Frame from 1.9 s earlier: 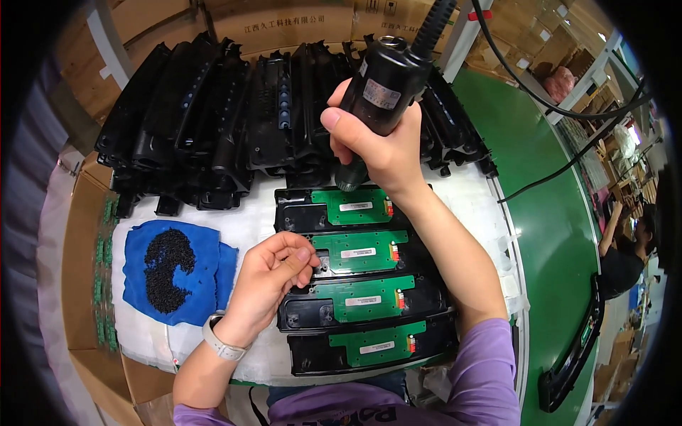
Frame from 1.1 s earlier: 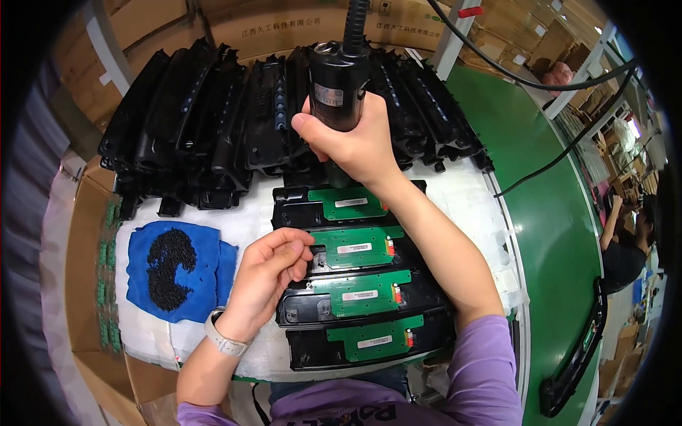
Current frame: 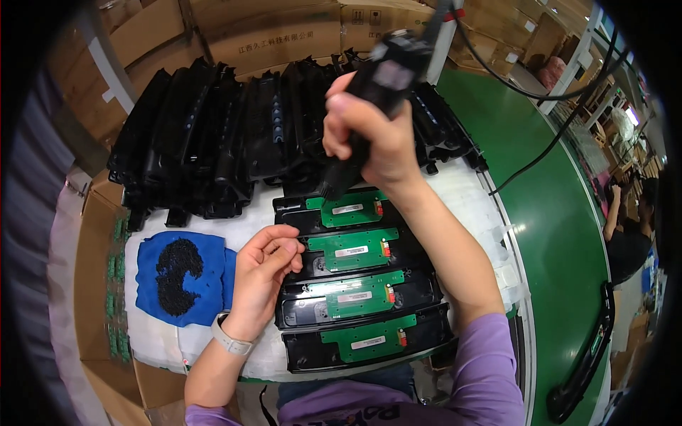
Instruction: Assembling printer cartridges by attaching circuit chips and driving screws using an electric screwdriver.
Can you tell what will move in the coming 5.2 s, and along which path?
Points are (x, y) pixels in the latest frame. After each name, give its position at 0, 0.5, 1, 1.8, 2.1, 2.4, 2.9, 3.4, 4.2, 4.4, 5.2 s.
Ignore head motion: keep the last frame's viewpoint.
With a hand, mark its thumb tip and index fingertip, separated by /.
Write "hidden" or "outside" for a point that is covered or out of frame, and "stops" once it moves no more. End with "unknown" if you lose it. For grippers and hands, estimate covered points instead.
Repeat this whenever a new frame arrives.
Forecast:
black electric screwdriver: (370, 113) (390, 137) (380, 145) (363, 123) (349, 118) (342, 123) (401, 144) (395, 154) (369, 145) (360, 133) (339, 142)
left hand: (293, 242)/(298, 232) (296, 251)/(298, 239) (290, 247)/(289, 239) (274, 227)/(285, 226) (280, 226)/(294, 234) (282, 233)/(293, 237) (296, 243)/(301, 235) (307, 252)/(309, 241) (301, 249)/(305, 242) (290, 237)/(296, 233) (297, 236)/(304, 241)
right hand: (338, 101)/(330, 97) (401, 86)/(367, 82) (383, 93)/(360, 96) (319, 127)/(327, 126) (309, 122)/(321, 130) (306, 130)/(318, 137) (411, 111)/(384, 96) (398, 125)/(362, 111) (346, 110)/(336, 118) (323, 132)/(329, 138) (299, 153)/(312, 161)

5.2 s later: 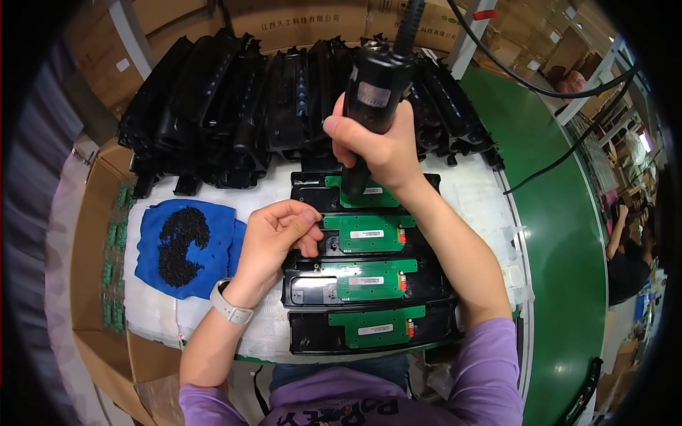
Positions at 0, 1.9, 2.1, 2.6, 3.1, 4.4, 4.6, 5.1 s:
black electric screwdriver: (371, 117) (421, 97) (418, 99) (409, 98) (403, 104) (443, 137) (448, 106) (426, 102)
left hand: (313, 212)/(319, 218) (292, 207)/(304, 204) (297, 210)/(309, 209) (302, 210)/(312, 209) (301, 209)/(312, 221) (319, 225)/(326, 222) (305, 212)/(316, 206) (296, 206)/(310, 211)
right hand: (329, 123)/(341, 133) (387, 91)/(390, 97) (380, 96)/(384, 99) (373, 94)/(379, 101) (369, 102)/(377, 107) (449, 93)/(418, 85) (416, 86)/(405, 89) (393, 93)/(396, 101)

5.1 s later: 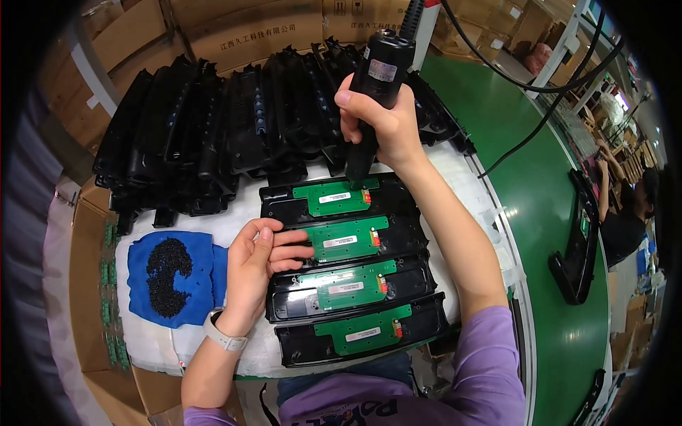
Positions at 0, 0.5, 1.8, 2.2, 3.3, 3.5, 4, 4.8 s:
black electric screwdriver: (376, 101) (360, 110) (375, 136) (369, 135) (354, 121) (346, 124) (342, 134) (397, 140)
left hand: (267, 223)/(282, 226) (281, 231)/(284, 228) (305, 256)/(297, 244) (309, 258)/(302, 247) (171, 279)/(166, 278) (164, 273)/(162, 275) (253, 227)/(260, 225) (292, 238)/(297, 230)
right hand: (341, 98)/(346, 105) (322, 117)/(334, 125) (351, 103)/(328, 109) (350, 94)/(336, 106) (317, 131)/(322, 133) (307, 142)/(318, 141) (304, 153)/(312, 142) (413, 101)/(382, 86)

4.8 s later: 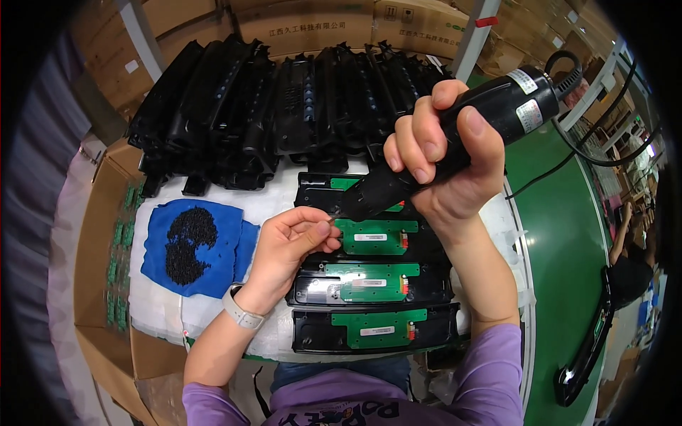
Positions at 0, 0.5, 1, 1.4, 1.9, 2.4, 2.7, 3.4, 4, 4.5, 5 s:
black electric screwdriver: (450, 144) (422, 145) (349, 103) (344, 100) (338, 110) (449, 163) (451, 167) (465, 153) (454, 138) (431, 133) (461, 149)
small black screw: (331, 219) (306, 232) hidden hidden hidden hidden hidden hidden hidden hidden hidden
small black screw: hidden hidden hidden hidden hidden (330, 234) (331, 237) (377, 249) hidden hidden hidden
left hand: (325, 225)/(330, 218) (330, 234)/(329, 222) (292, 211)/(296, 206) (298, 218)/(302, 211) (302, 212)/(305, 204) (324, 236)/(329, 229) (323, 238)/(328, 229) (277, 218)/(267, 203) (184, 224)/(180, 226) (183, 218)/(180, 219) (245, 211)/(251, 214)
right hand: (468, 111)/(443, 93) (452, 98)/(432, 99) (315, 100)/(324, 110) (310, 99)/(319, 110) (306, 111)/(315, 114) (485, 124)/(460, 116) (486, 128)/(459, 119) (456, 119)/(441, 121) (422, 126)/(424, 133) (397, 133)/(406, 142) (432, 133)/(428, 125)

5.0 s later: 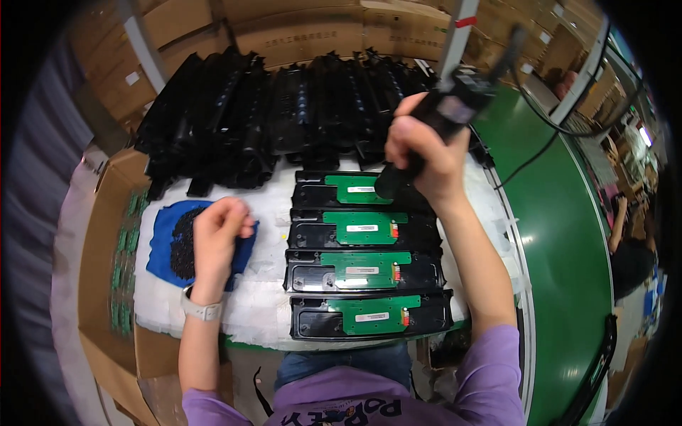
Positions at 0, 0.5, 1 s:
black electric screwdriver: (432, 133) (462, 160) (444, 166)
left hand: (244, 206)/(249, 210) (329, 221)/(336, 217) (325, 226)/(331, 222)
right hand: (403, 121)/(401, 116) (490, 140)/(466, 112) (467, 151)/(442, 117)

